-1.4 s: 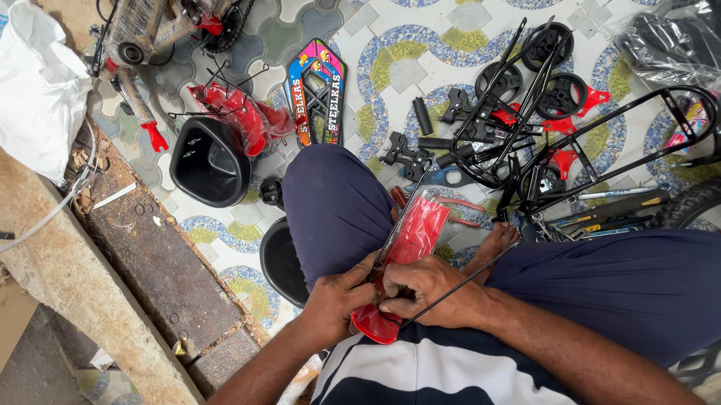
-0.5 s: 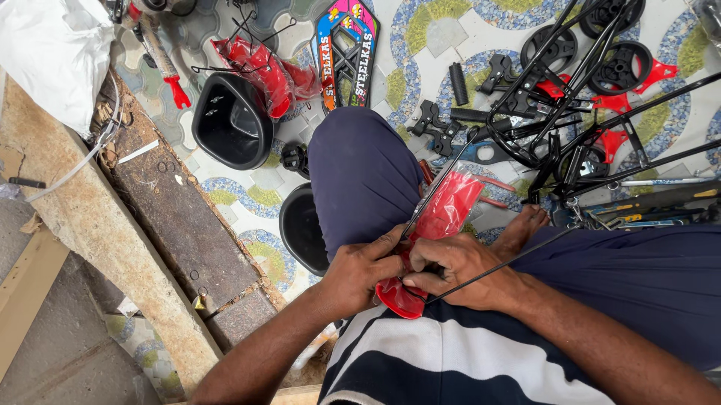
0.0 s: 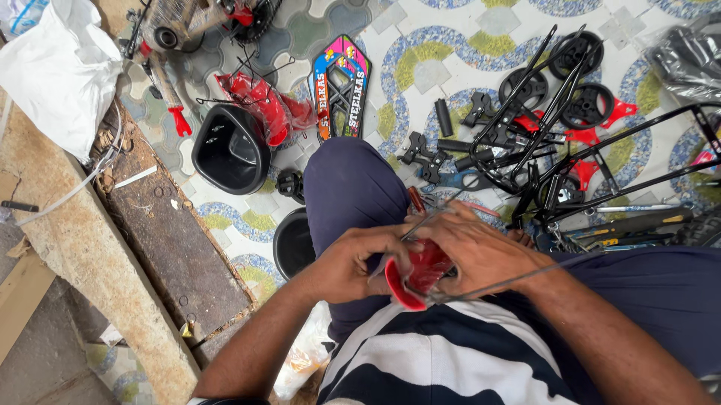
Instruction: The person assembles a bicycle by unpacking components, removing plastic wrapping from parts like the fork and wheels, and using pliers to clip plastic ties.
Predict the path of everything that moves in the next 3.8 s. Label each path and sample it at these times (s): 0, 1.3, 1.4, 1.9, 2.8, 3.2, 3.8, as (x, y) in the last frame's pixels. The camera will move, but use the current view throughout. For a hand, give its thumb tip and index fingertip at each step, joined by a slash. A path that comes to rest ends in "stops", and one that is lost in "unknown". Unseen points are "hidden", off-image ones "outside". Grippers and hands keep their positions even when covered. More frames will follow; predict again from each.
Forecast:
red mudguard with wire stay: (419, 270) (400, 192) (404, 196) (394, 197) (390, 181) (394, 179) (422, 185)
pink-handled pliers: (478, 210) (478, 210) hidden hidden hidden (495, 251) (528, 221)
left hand: (402, 294)/(401, 270) (394, 214)/(382, 169) (394, 217)/(384, 172) (385, 210)/(376, 178) (380, 189)/(365, 159) (386, 197)/(375, 163) (419, 204)/(413, 167)
right hand: (435, 278)/(416, 223) (475, 182)/(484, 179) (463, 203)/(466, 190) (440, 240)/(440, 224) (454, 228)/(462, 217) (511, 259)/(510, 247) (551, 256)/(534, 210)

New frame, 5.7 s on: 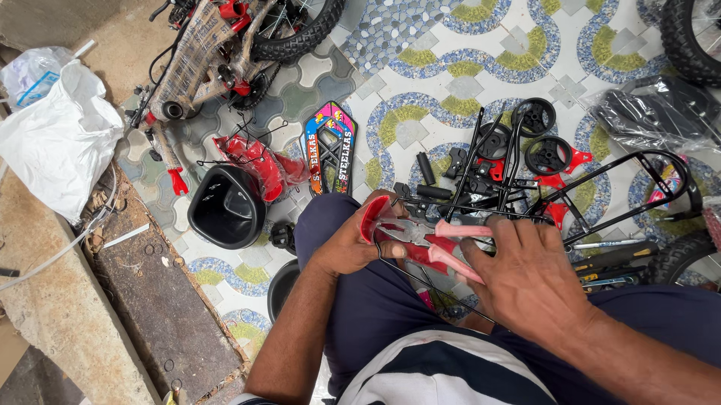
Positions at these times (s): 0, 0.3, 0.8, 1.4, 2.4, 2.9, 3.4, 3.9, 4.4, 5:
red mudguard with wire stay: (397, 234) (396, 236) (398, 234) (404, 236) (481, 249) (457, 260) (464, 254) (463, 255) (457, 255) (456, 254)
pink-handled pliers: (434, 239) (431, 238) (433, 238) (442, 256) (540, 277) (490, 272) (504, 258) (491, 277) stops
left hand: (403, 256)/(405, 213) (401, 256)/(403, 212) (403, 256)/(403, 209) (407, 261)/(409, 217) (485, 288)/(496, 221) (458, 272)/(465, 227) (453, 259)/(459, 220) (459, 272)/(466, 230) (455, 268)/(464, 222) (454, 268)/(464, 221)
right hand: (480, 280)/(471, 246) (470, 285)/(468, 246) (470, 284)/(472, 240) (463, 295)/(458, 254) (530, 314)/(520, 284) (516, 312)/(512, 272) (537, 305)/(528, 254) (513, 316)/(507, 302) (505, 319)/(505, 295) (509, 317)/(507, 289)

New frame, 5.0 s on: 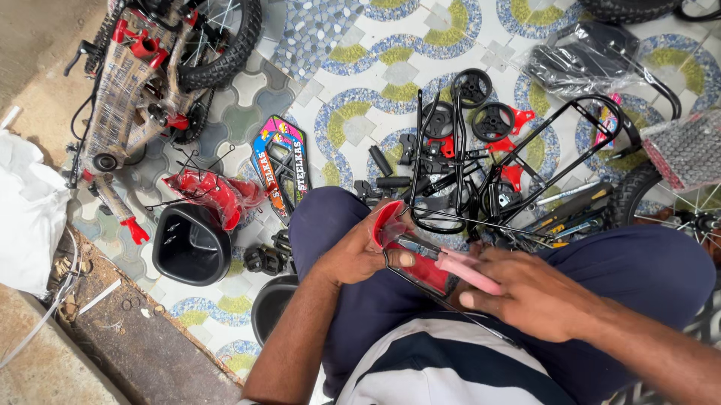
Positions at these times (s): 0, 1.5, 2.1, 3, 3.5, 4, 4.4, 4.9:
left hand: (411, 263)/(412, 213) (410, 263)/(410, 219) (403, 256)/(398, 205) (409, 265)/(413, 217) (408, 265)/(410, 213) (408, 268)/(412, 222) stops
right hand: (472, 299)/(467, 270) (461, 298)/(456, 264) (467, 294)/(459, 252) (460, 306)/(446, 289) (475, 302)/(460, 275) (475, 300)/(463, 268) (463, 314)/(458, 298) (470, 309)/(456, 273)

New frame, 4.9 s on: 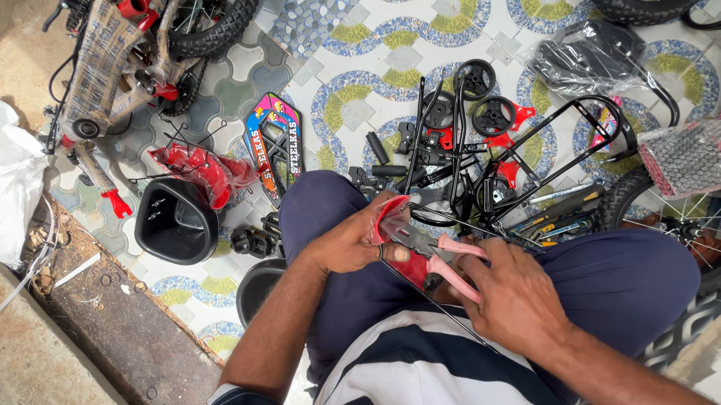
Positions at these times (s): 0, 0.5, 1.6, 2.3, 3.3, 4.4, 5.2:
red mudguard with wire stay: (400, 241) (401, 243) (399, 239) (397, 238) (418, 166) (404, 180) (408, 164)
left hand: (407, 262)/(414, 213) (407, 263)/(415, 210) (407, 259)/(413, 206) (404, 254)/(407, 198) (345, 168)/(387, 169) (383, 151)/(395, 134) (439, 192)/(425, 151)
right hand: (466, 301)/(454, 264) (460, 311)/(448, 296) (461, 314)/(453, 305) (472, 300)/(455, 272) (417, 220)/(416, 195) (434, 241)/(438, 206) (436, 224)/(431, 192)

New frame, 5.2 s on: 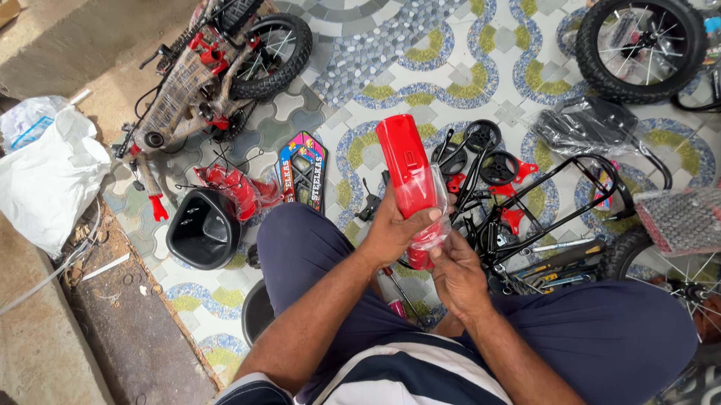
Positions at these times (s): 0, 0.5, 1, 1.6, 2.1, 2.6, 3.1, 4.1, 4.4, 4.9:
red mudguard with wire stay: (412, 189) (405, 164) (419, 181) (451, 212) (464, 229) (465, 226) (453, 222) (444, 161) (459, 166) (469, 195)
pink-handled pliers: hidden hidden (477, 218) hidden hidden hidden hidden hidden (465, 238) (503, 268)
red-handled screwdriver: (395, 283) (395, 283) (429, 276) (472, 266) (658, 160) (601, 160) (540, 133) (472, 227) (460, 233) (460, 233)
left hand: (436, 210)/(428, 178) (407, 167)/(406, 154) (423, 192)/(418, 176) (455, 226)/(457, 211) (463, 244)/(472, 231) (463, 241)/(471, 231) (457, 234)/(461, 223) (450, 183)/(433, 174) (457, 187)/(442, 171) (462, 210)/(468, 188)
right hand: (434, 247)/(432, 221) (418, 237)/(420, 213) (389, 294)/(384, 281) (476, 296)/(477, 289) outside/(693, 161) outside/(645, 173) (683, 215)/(557, 207) (460, 249)/(466, 237) (454, 246)/(458, 254) (511, 318)/(496, 284)

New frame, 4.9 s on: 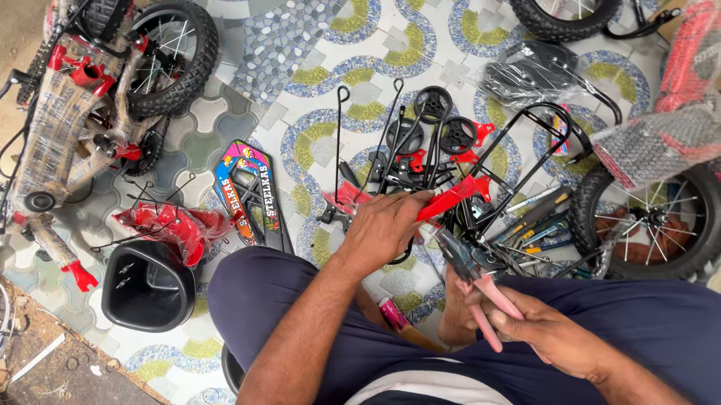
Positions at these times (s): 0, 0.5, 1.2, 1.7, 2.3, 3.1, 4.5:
red mudguard with wire stay: (422, 205) (427, 217) (416, 229) (416, 243) (418, 242) (408, 219) (420, 217)
pink-handled pliers: (475, 281) (468, 294) (496, 248) (478, 239) (476, 243) (422, 268) (406, 277)
left hand: (419, 222)/(420, 198) (424, 228)/(429, 216) (430, 229)/(428, 202) (429, 241)/(433, 211) (430, 244)/(436, 210) (417, 223)/(420, 192) (382, 176)/(365, 174)
right hand: (493, 318)/(470, 281) (475, 316)/(457, 310) (501, 289)/(499, 251) (499, 265)/(489, 235) (502, 263)/(493, 239) (427, 245)/(433, 237) (419, 278)/(451, 239)

